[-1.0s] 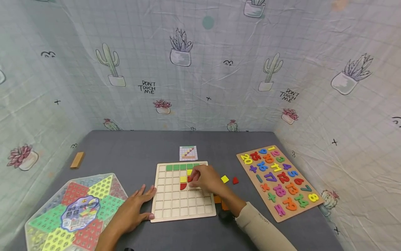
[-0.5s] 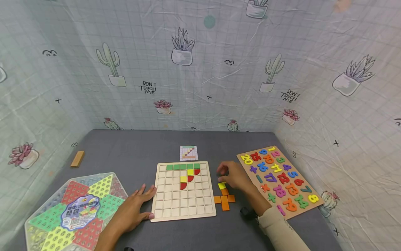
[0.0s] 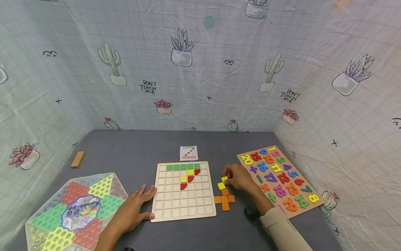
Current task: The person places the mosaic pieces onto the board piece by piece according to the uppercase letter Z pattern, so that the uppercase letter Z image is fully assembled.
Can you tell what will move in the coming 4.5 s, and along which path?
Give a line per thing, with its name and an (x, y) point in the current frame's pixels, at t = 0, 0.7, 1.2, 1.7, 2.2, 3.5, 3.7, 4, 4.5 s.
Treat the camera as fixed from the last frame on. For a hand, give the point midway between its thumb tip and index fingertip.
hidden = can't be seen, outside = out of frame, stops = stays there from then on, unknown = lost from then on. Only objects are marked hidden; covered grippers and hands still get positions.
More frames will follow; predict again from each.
yellow square tile: (224, 179) (207, 176) (185, 182) (175, 187) stops
red quarter-circle tile: (236, 181) (236, 181) (236, 181) (236, 181) (236, 181) (236, 181) (235, 181) (235, 181) (227, 181)
right hand: (223, 181) (205, 176) (184, 183) (175, 187) (179, 186) (229, 182) (234, 181) (235, 183) (226, 182)

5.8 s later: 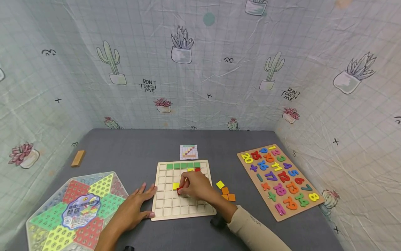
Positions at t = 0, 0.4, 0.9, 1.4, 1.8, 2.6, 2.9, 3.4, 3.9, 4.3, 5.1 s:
yellow square tile: (221, 184) (221, 184) (221, 184) (221, 184) (220, 184) (218, 182) (209, 180) (180, 189) (169, 194) stops
right hand: (179, 191) (175, 193) (174, 193) (182, 190) (211, 182) (216, 184) (208, 181) (181, 189) (169, 193) (167, 193) (209, 183)

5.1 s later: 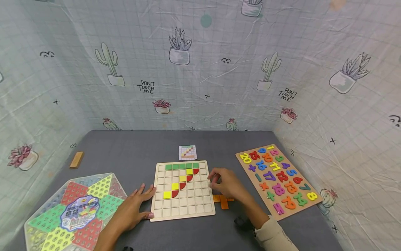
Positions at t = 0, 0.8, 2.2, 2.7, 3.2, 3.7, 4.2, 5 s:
orange square tile: hidden (223, 192) (169, 200) (165, 204) stops
orange square tile: (216, 199) (216, 199) (216, 199) (216, 199) (216, 199) (217, 199) (217, 199) (200, 198)
right hand: (208, 183) (221, 192) (168, 201) (166, 204) (177, 201) (199, 200) (212, 200) (199, 198)

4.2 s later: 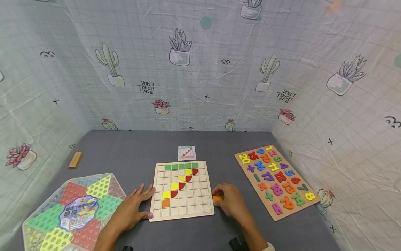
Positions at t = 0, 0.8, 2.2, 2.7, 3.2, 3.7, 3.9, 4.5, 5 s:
orange square tile: (216, 199) (199, 198) (174, 203) stops
orange square tile: (222, 198) (222, 198) (222, 198) (222, 198) (222, 198) (225, 199) (225, 199) (211, 199) (189, 203)
right hand: (212, 200) (199, 198) (176, 203) (194, 198) (215, 196) (219, 200) (221, 200) (210, 199) (190, 202)

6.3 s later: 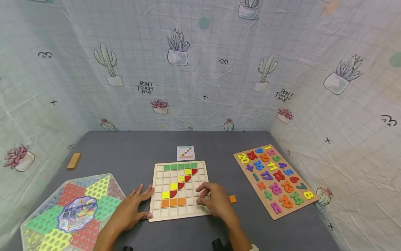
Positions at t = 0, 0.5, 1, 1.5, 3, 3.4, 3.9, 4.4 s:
orange square tile: (223, 207) (223, 207) (220, 208) (216, 201) (190, 201) stops
right hand: (195, 197) (219, 205) (219, 211) (214, 202) (195, 197) (214, 194) (229, 201) (229, 202)

